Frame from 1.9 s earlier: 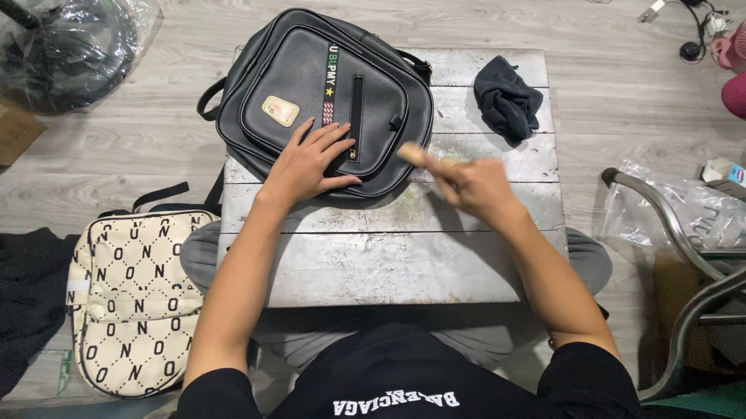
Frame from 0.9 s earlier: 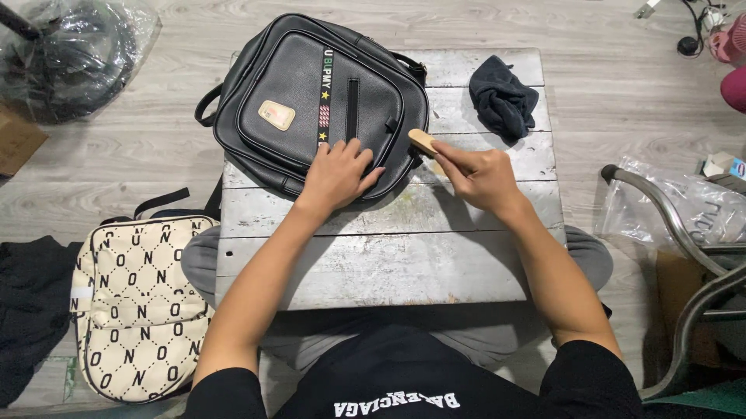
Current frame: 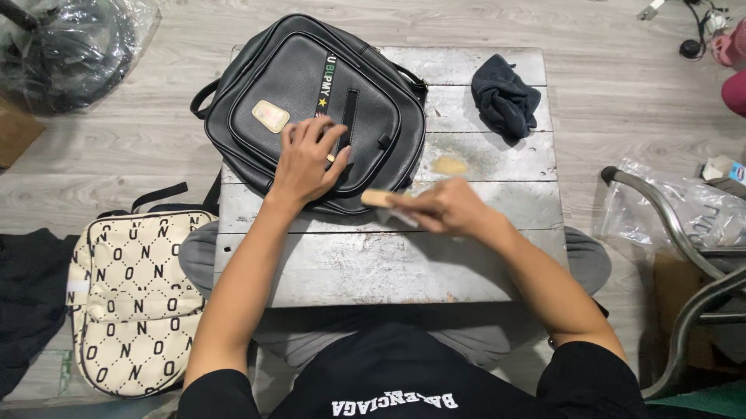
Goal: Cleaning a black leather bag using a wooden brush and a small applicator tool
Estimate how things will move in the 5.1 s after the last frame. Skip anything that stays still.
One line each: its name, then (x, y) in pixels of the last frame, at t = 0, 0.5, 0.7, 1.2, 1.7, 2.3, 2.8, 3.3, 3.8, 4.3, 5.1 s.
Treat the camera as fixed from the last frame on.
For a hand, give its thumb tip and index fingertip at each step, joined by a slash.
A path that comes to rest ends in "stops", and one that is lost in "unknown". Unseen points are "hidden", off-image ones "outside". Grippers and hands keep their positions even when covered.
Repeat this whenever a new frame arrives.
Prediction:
wooden brush: (387, 200) (422, 156) (386, 200) (410, 173) (422, 154) (410, 168) (420, 152) (417, 158) (419, 154) (385, 197) (380, 206)
right hand: (408, 209)/(388, 199) (436, 170)/(423, 159) (404, 213)/(387, 203) (427, 190)/(416, 180) (440, 173)/(424, 155) (426, 185)/(413, 174) (431, 167)/(420, 157) (431, 169)/(417, 155) (433, 168)/(417, 153) (402, 211)/(385, 201) (400, 217)/(381, 208)

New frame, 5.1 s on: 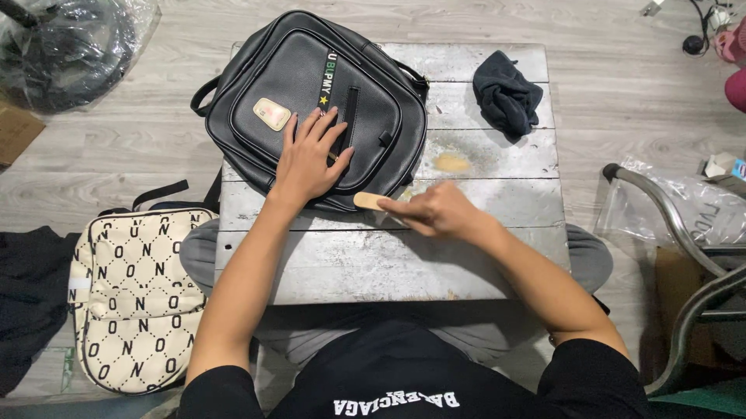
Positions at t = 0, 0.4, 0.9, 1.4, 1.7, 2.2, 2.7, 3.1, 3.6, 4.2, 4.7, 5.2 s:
wooden brush: (380, 204) (384, 195) (425, 148) (386, 196) (402, 173) (387, 198) (433, 135) (427, 131) (415, 157) (391, 191) (390, 189) (420, 152)
right hand: (400, 215)/(382, 206) (404, 207)/(386, 199) (436, 162)/(425, 150) (404, 208)/(387, 199) (418, 189)/(406, 179) (411, 213)/(397, 207) (446, 150)/(438, 137) (439, 148)/(427, 132) (428, 167)/(418, 156) (415, 209)/(405, 206) (411, 202)/(394, 193) (435, 169)/(423, 156)

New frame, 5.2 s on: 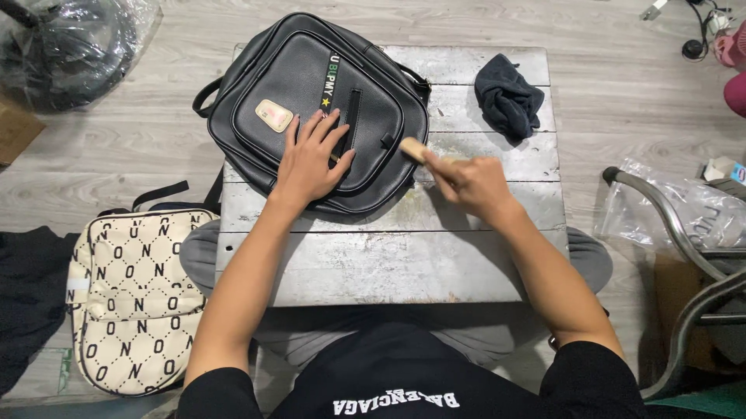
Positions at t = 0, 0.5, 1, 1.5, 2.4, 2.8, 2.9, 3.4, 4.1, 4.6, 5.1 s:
wooden brush: (422, 155) (399, 183) (393, 190) (426, 156) (387, 199) (391, 197) (393, 192) (434, 137) (399, 184) (428, 153) (392, 196)
right hand: (436, 172)/(424, 159) (416, 201)/(402, 188) (410, 202)/(392, 190) (436, 174)/(423, 157) (406, 212)/(390, 202) (412, 209)/(396, 197) (409, 206)/(393, 195) (445, 150)/(436, 138) (416, 200)/(405, 191) (442, 167)/(432, 155) (413, 215)/(401, 207)

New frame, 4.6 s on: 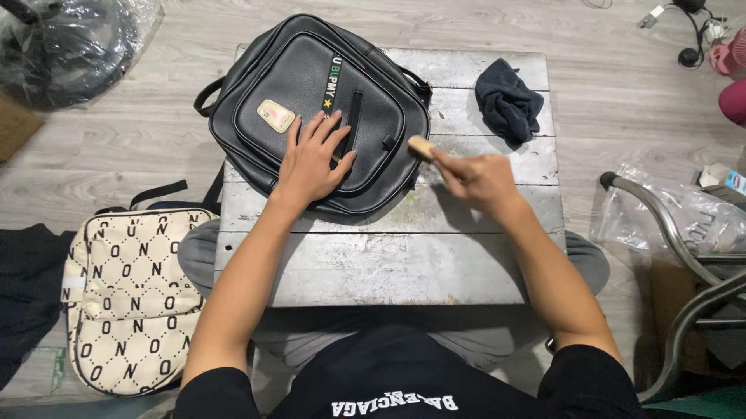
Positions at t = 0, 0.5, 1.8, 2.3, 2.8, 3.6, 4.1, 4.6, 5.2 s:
wooden brush: (429, 152) (393, 195) (405, 181) (426, 153) (394, 193) (386, 204) (399, 186) (430, 150) (384, 206)
right hand: (442, 166)/(433, 155) (413, 214)/(401, 206) (419, 195)/(409, 185) (440, 169)/(429, 159) (412, 211)/(401, 203) (407, 217)/(387, 206) (418, 201)/(407, 194) (442, 163)/(433, 150) (409, 216)/(389, 210)

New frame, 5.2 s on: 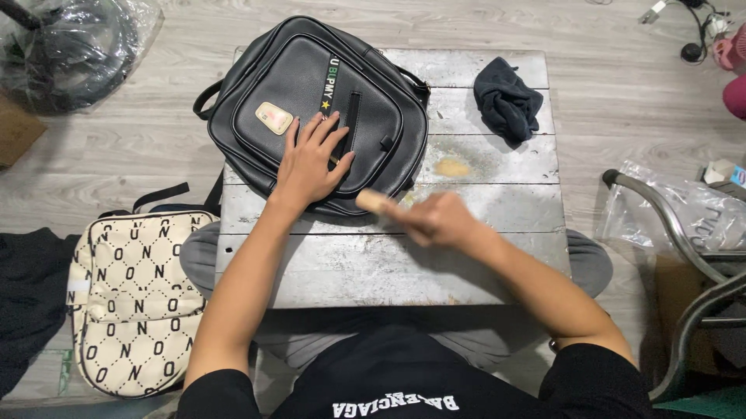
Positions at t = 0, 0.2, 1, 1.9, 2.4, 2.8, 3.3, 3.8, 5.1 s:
wooden brush: (382, 206) (410, 173) (400, 182) (396, 192) (392, 195) (393, 196) (421, 162) (402, 183) (390, 193)
right hand: (407, 216)/(387, 210) (427, 186)/(412, 177) (417, 195)/(400, 183) (414, 207)/(396, 195) (409, 208)/(392, 197) (413, 209)/(401, 207) (435, 175)/(425, 165) (417, 197)/(405, 189) (410, 207)/(396, 198)

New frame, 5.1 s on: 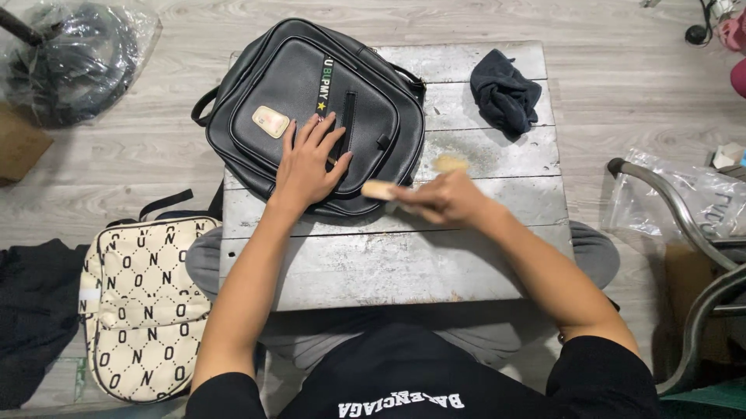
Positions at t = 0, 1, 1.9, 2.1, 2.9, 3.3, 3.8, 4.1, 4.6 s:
wooden brush: (388, 192) (411, 165) (382, 203) (417, 153) (406, 174) (395, 191) (423, 148) (422, 147) (411, 170)
right hand: (409, 206)/(394, 197) (429, 184)/(418, 172) (405, 211)/(386, 209) (429, 169)/(420, 158) (423, 187)/(411, 177) (411, 205)/(396, 198) (439, 164)/(427, 152) (440, 165)/(425, 151) (427, 181)/(411, 170)

